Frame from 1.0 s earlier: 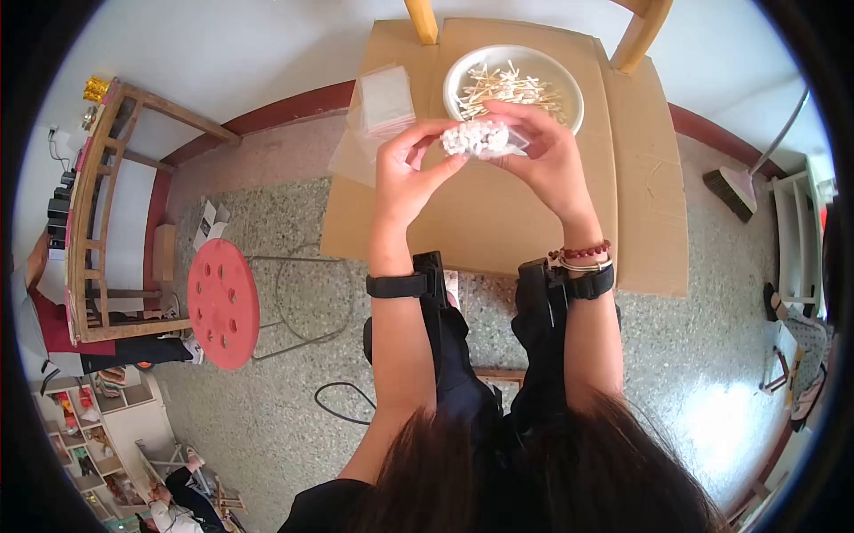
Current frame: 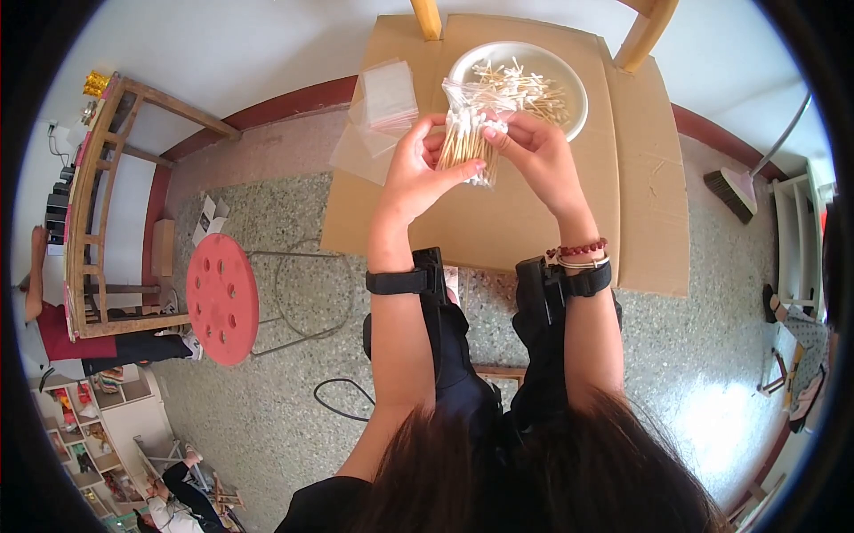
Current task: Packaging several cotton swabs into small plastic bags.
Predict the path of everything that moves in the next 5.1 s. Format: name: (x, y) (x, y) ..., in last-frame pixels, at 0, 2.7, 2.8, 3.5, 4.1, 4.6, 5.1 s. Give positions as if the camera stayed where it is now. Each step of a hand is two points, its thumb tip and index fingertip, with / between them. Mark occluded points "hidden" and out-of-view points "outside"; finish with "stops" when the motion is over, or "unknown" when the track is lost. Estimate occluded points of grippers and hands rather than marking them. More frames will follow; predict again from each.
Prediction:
small clear bag of cotton swabs: (471, 139) (458, 197) stops
left hand: (479, 164)/(462, 121) (452, 119)/(452, 109) (453, 119)/(453, 110) (464, 120)/(452, 104) (466, 120)/(460, 112) (465, 122)/(464, 112) (450, 121)/(452, 113)
right hand: (487, 134)/(482, 123) (493, 116)/(490, 93) (490, 118)/(485, 98) (489, 118)/(483, 111) (482, 120)/(482, 105) (491, 122)/(482, 114) (488, 121)/(482, 115)

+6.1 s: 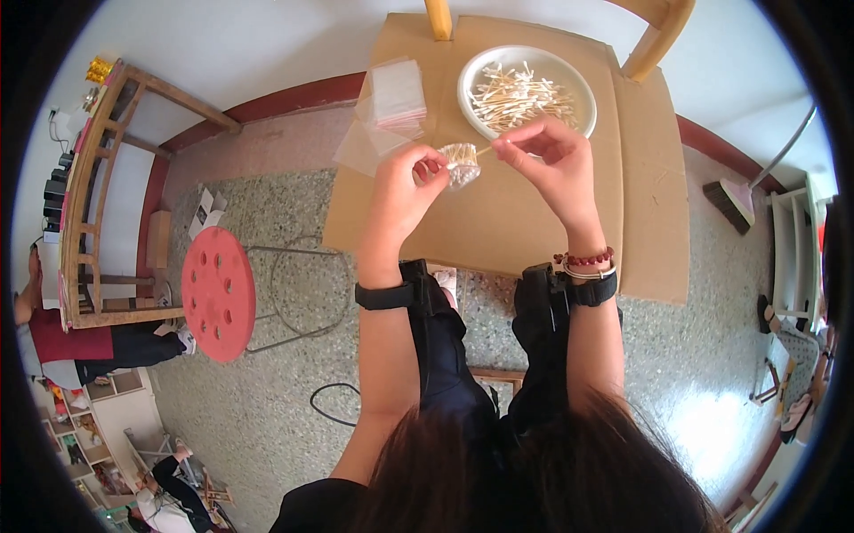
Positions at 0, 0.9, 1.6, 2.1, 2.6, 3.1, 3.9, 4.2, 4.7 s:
small clear bag of cotton swabs: (460, 164) (456, 160) (461, 162) (466, 168) (466, 168) (485, 174) stops
wooden cotton swab: hidden hidden hidden hidden hidden (509, 112) (486, 112) (482, 111) (483, 119)
left hand: (445, 174)/(443, 167) (444, 141)/(438, 133) (462, 157)/(450, 136) (457, 158)/(451, 143) (459, 140)/(452, 120) (498, 124)/(494, 110) (475, 115)/(477, 112) (468, 113)/(467, 107) (479, 126)/(476, 114)
right hand: (501, 144)/(506, 141) (476, 174)/(488, 169) (479, 174)/(487, 170) (519, 131)/(524, 130) (526, 110)/(524, 111) (519, 114)/(520, 102) (500, 120)/(489, 111) (497, 123)/(489, 110) (486, 127)/(494, 121)

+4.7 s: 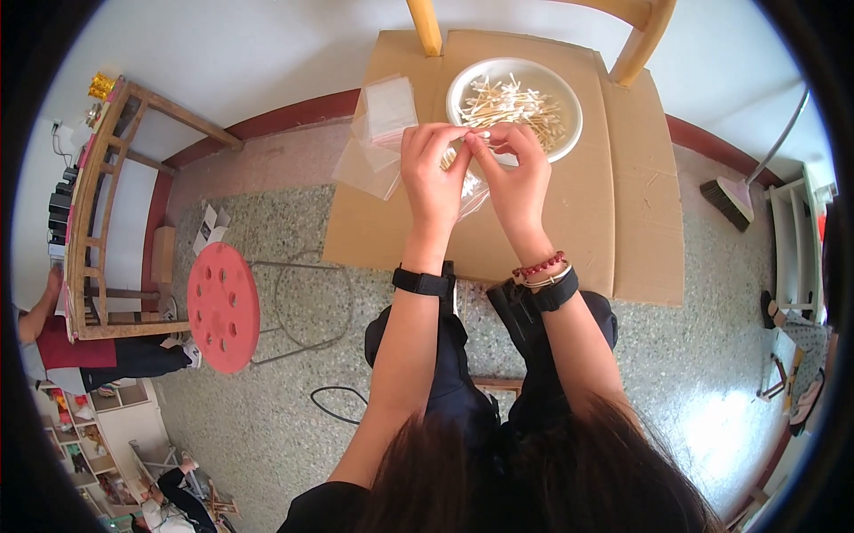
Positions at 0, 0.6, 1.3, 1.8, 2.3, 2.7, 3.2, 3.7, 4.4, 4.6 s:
wooden cotton swab: (472, 133) (480, 128) (465, 125) (491, 157) (495, 192) (481, 192) (472, 189) (473, 186) hidden hidden
left hand: (469, 140)/(466, 129) (469, 134)/(469, 123) (452, 130)/(451, 122) (481, 202)/(460, 187) (476, 192)/(462, 192) (453, 165)/(446, 154) (451, 168)/(443, 160) (450, 169)/(444, 160) stops
right hand: (475, 141)/(483, 135) (491, 133)/(486, 127) (488, 129)/(482, 126) (509, 167)/(507, 163) (509, 200)/(516, 197) (497, 196)/(503, 194) (490, 195)/(490, 195) (491, 197)/(493, 191) (480, 193)/(484, 185) (477, 187)/(478, 176)

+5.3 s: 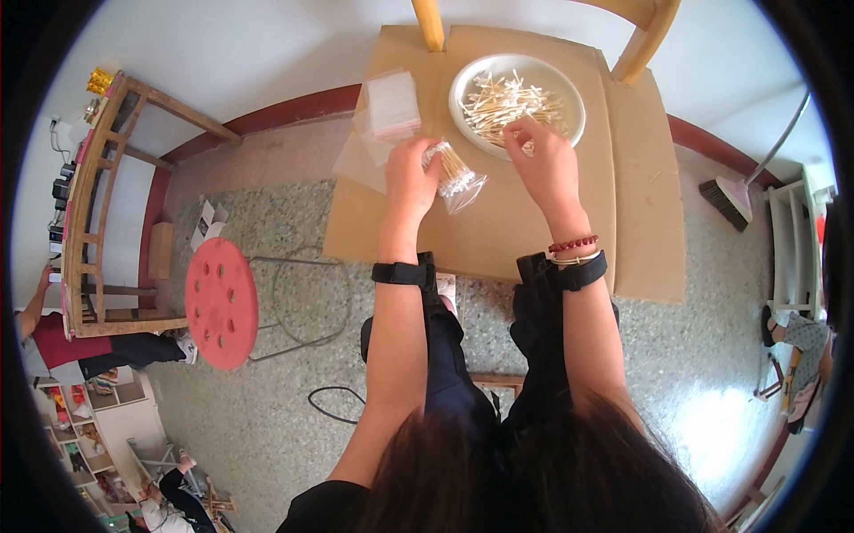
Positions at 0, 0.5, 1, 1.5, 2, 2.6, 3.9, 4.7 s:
wooden cotton swab: hidden hidden hidden (472, 121) (478, 120) (483, 129) (466, 123) (488, 195)
left hand: (441, 155)/(439, 142) (443, 154)/(439, 140) (445, 152)/(442, 138) (473, 131)/(473, 123) (471, 126)/(472, 117) (471, 134)/(469, 115) (446, 126)/(446, 119) (443, 158)/(441, 149)
right hand: (509, 142)/(510, 139) (504, 143)/(520, 154) (513, 138)/(521, 148) (487, 134)/(494, 106) (493, 126)/(483, 124) (492, 128)/(492, 126) (493, 130)/(481, 128) (499, 204)/(503, 210)

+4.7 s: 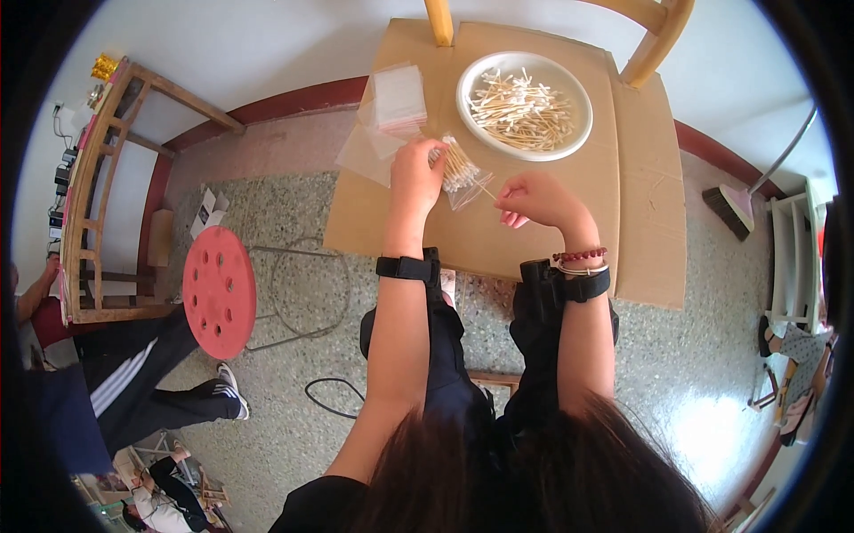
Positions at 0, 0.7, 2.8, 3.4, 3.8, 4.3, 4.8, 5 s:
wooden cotton swab: hidden hidden hidden (484, 128) (475, 124) (478, 128) (458, 124) (456, 128)
left hand: (442, 154)/(440, 145) (442, 164)/(440, 147) (437, 152)/(438, 137) (476, 135)/(475, 122) (468, 130)/(470, 120) (471, 136)/(468, 126) (463, 129)/(461, 116) (460, 132)/(462, 120)
right hand: (498, 201)/(502, 208) (478, 189)/(485, 185) (525, 123)/(529, 128) (493, 129)/(505, 111) (487, 129)/(482, 122) (480, 131)/(491, 130) (469, 134)/(471, 125) (479, 128)/(476, 122)

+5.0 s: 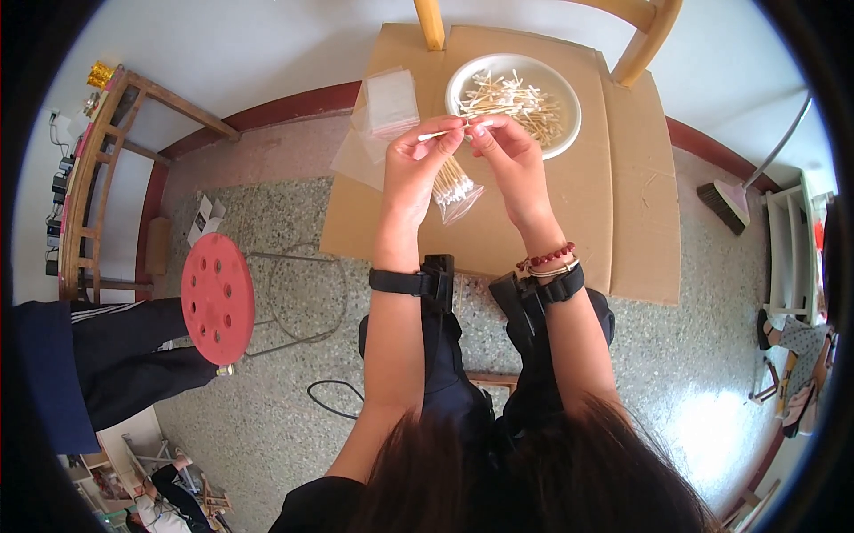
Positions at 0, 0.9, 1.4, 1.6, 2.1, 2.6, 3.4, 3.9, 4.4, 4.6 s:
wooden cotton swab: (451, 131) (443, 128) (488, 172) (485, 194) (474, 188) hidden hidden hidden hidden hidden
left hand: (455, 134)/(457, 122) (451, 130)/(452, 122) (463, 206)/(447, 198) (461, 191)/(450, 191) (445, 158)/(438, 151) (447, 163)/(442, 157) (448, 170)/(443, 162) stops
right hand: (474, 130)/(470, 124) (462, 143)/(458, 138) (506, 158)/(505, 162) (500, 196)/(503, 204) (487, 192)/(492, 200) (476, 189)/(485, 196) (477, 193)/(485, 200) (480, 197)/(487, 206) (477, 196)/(482, 206) (473, 197)/(478, 204)

